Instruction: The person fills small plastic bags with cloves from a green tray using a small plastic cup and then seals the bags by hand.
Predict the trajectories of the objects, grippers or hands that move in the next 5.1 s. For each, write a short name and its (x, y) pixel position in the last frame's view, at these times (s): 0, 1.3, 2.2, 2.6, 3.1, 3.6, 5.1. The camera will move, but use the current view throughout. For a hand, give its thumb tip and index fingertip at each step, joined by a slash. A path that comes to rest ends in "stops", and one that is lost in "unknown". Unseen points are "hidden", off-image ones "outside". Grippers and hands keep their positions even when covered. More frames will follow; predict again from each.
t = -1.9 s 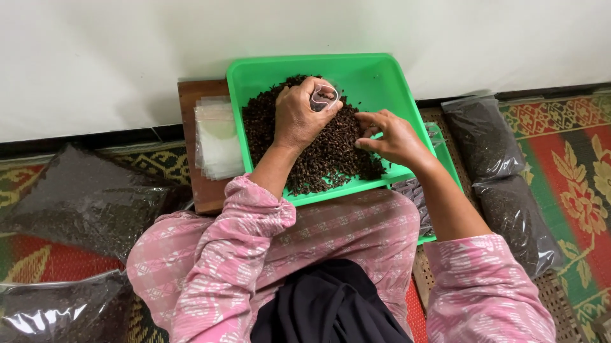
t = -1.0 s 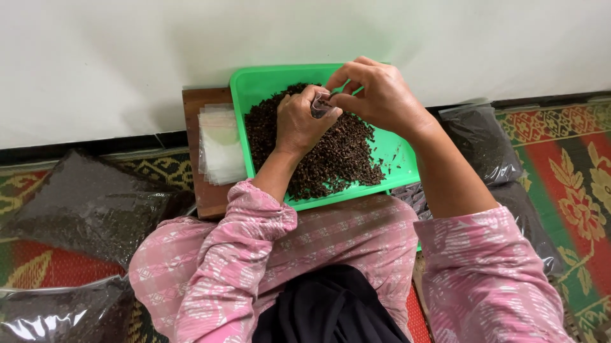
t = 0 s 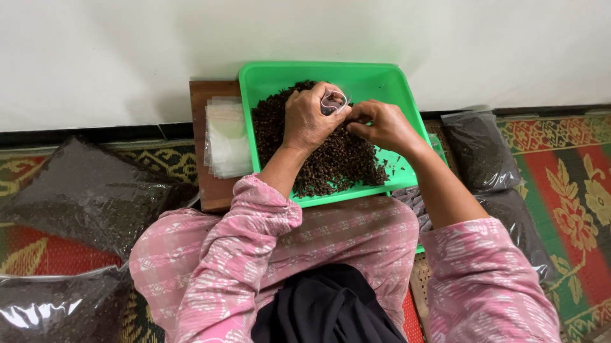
small clear zip bag of cloves: (332, 102) (348, 94) (353, 101) (357, 104) (354, 105) (354, 102) (338, 116)
left hand: (349, 109)/(336, 98) (361, 124)/(350, 92) (355, 134)/(353, 117) (355, 134)/(353, 122) (354, 132)/(357, 109) (359, 134)/(362, 111) (350, 134)/(344, 118)
right hand: (349, 132)/(351, 119) (373, 81)/(375, 79) (380, 105)/(382, 104) (386, 112)/(373, 100) (378, 108)/(379, 104) (375, 97)/(374, 91) (348, 126)/(348, 115)

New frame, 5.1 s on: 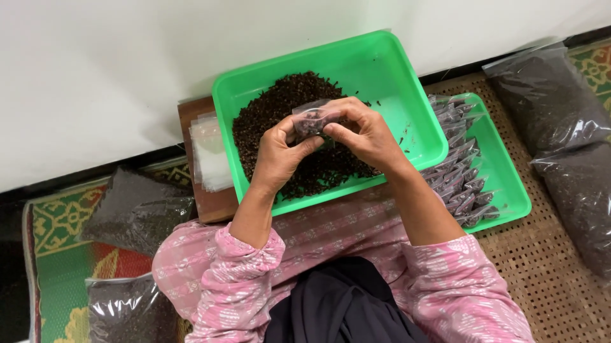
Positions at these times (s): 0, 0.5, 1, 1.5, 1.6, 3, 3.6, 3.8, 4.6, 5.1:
small clear zip bag of cloves: (312, 122) (312, 122) (311, 124) (290, 132) (289, 129) (315, 124) (322, 105) stops
left hand: (327, 140)/(320, 121) (316, 132)/(312, 122) (319, 130)/(313, 118) (291, 134)/(284, 129) (286, 130)/(280, 124) (322, 119)/(314, 120) (317, 130)/(318, 101) (319, 117)/(312, 101) (316, 104)/(311, 98) (327, 127)/(322, 108)
right hand: (326, 130)/(325, 117) (326, 132)/(323, 109) (333, 124)/(328, 107) (356, 101)/(349, 89) (357, 101)/(350, 90) (329, 125)/(337, 111) (341, 106)/(353, 51) (335, 110)/(332, 95) (331, 122)/(322, 119) (339, 102)/(337, 96)

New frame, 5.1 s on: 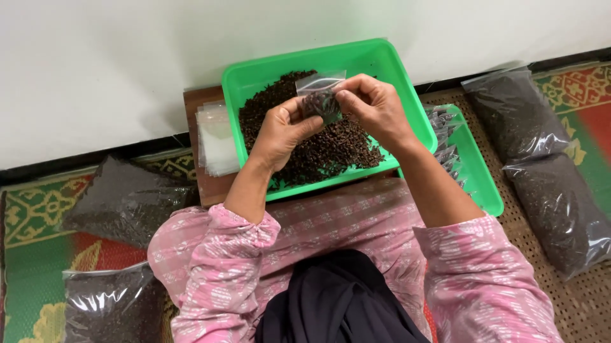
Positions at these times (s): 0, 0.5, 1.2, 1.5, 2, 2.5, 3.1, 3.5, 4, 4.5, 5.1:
small clear zip bag of cloves: (322, 99) (319, 103) (320, 111) (318, 114) (316, 117) (317, 118) (317, 119) (319, 116) (325, 120) stops
left hand: (327, 118)/(321, 101) (324, 120)/(320, 102) (315, 104)/(315, 103) (317, 106)/(316, 103) (314, 104)/(313, 102) (317, 106)/(314, 103) (319, 107)/(318, 104) (313, 106)/(311, 104) (321, 111)/(318, 109) stops
right hand: (338, 95)/(337, 90) (341, 95)/(340, 89) (335, 103)/(334, 98) (333, 104)/(332, 99) (334, 102)/(332, 99) (332, 104)/(333, 102) (326, 107)/(328, 108) (329, 105)/(328, 103) (325, 108)/(328, 107) (324, 110)/(327, 112) (322, 113)/(325, 115)

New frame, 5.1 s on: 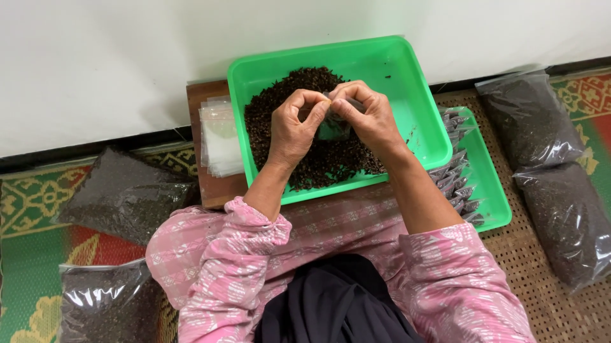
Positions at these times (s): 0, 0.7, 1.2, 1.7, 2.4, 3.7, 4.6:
small clear zip bag of cloves: (336, 116) (327, 84) (335, 99) (530, 93) (457, 137) (443, 162) (453, 143)
left hand: (327, 104)/(326, 102) (331, 104)/(321, 101) (322, 125)/(314, 101) (319, 155)/(328, 140) stops
right hand: (331, 106)/(335, 109) (329, 114)/(329, 98) (337, 119)/(339, 105) (518, 109)/(525, 100) (458, 145)/(460, 135) (446, 166)/(450, 164) (458, 149)/(462, 142)

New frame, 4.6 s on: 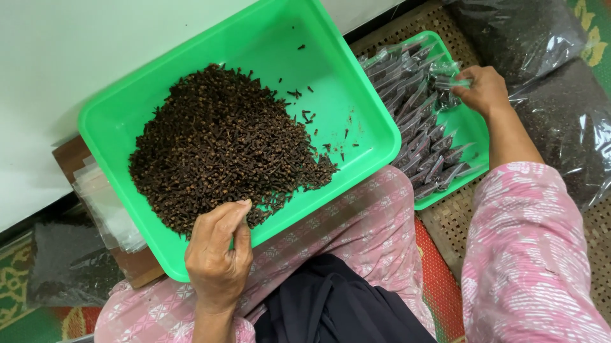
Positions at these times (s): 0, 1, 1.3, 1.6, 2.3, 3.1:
small clear zip bag of cloves: (449, 85) (440, 93) (439, 92) (434, 93) (432, 82) (434, 93)
right hand: (456, 92)/(461, 80) (453, 91)/(446, 82) (451, 94)/(442, 80) (448, 88)/(439, 79) (448, 75)/(445, 69) (470, 92)/(479, 72)

